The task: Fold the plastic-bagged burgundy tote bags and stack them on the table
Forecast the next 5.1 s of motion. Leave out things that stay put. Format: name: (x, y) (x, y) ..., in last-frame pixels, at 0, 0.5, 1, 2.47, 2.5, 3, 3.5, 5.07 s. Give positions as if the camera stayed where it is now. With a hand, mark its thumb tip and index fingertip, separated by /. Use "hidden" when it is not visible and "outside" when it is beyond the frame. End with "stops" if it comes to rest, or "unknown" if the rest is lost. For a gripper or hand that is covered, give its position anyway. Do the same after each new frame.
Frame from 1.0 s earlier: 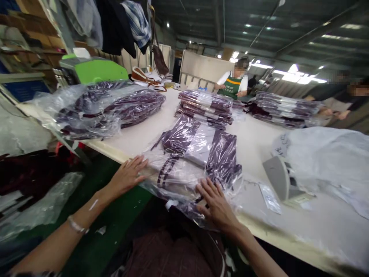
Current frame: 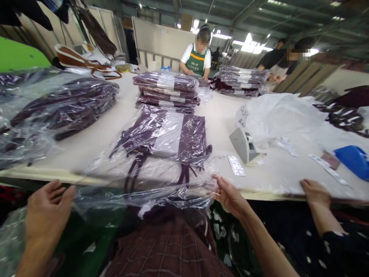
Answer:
left hand: (78, 183)/(70, 180) (174, 217)/(182, 204) (183, 209)/(191, 184) (144, 186)/(139, 169) (138, 187)/(133, 171) (124, 205)/(128, 202) (138, 208)/(140, 212) (138, 201)/(141, 198)
right hand: (218, 181)/(213, 178) (203, 213)/(204, 196) (210, 204)/(214, 191) unknown

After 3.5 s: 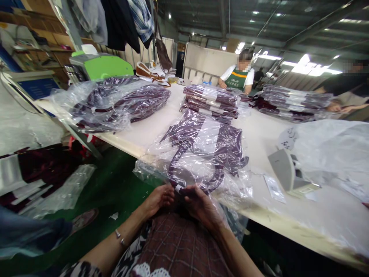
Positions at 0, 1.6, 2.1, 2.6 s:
left hand: (173, 187)/(173, 192) (179, 179)/(180, 179) (144, 171)/(136, 168) (131, 170)/(131, 179)
right hand: (196, 186)/(191, 188) (187, 177)/(190, 167) (188, 163)/(186, 161) (193, 152)/(189, 145)

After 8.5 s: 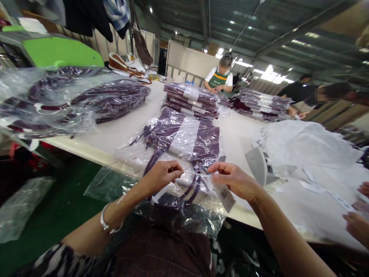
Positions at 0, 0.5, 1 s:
white barcode hang tag: (226, 198) (181, 199) (180, 197)
left hand: (183, 174)/(181, 176) (178, 172)/(177, 172) (169, 175)/(169, 174)
right hand: (211, 178)/(209, 173) (177, 176)/(176, 165) (174, 170)/(177, 173)

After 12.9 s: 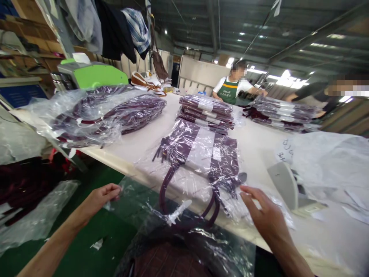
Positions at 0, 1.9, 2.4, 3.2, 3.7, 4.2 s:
burgundy tote bag in clear plastic bag: (197, 160) hidden (206, 162) (201, 162) (204, 165) (200, 164)
left hand: (119, 191)/(119, 192) (263, 185)/(258, 181) (180, 163)/(183, 151) (173, 178)/(182, 168) (143, 182)/(143, 185) (142, 181)/(141, 185)

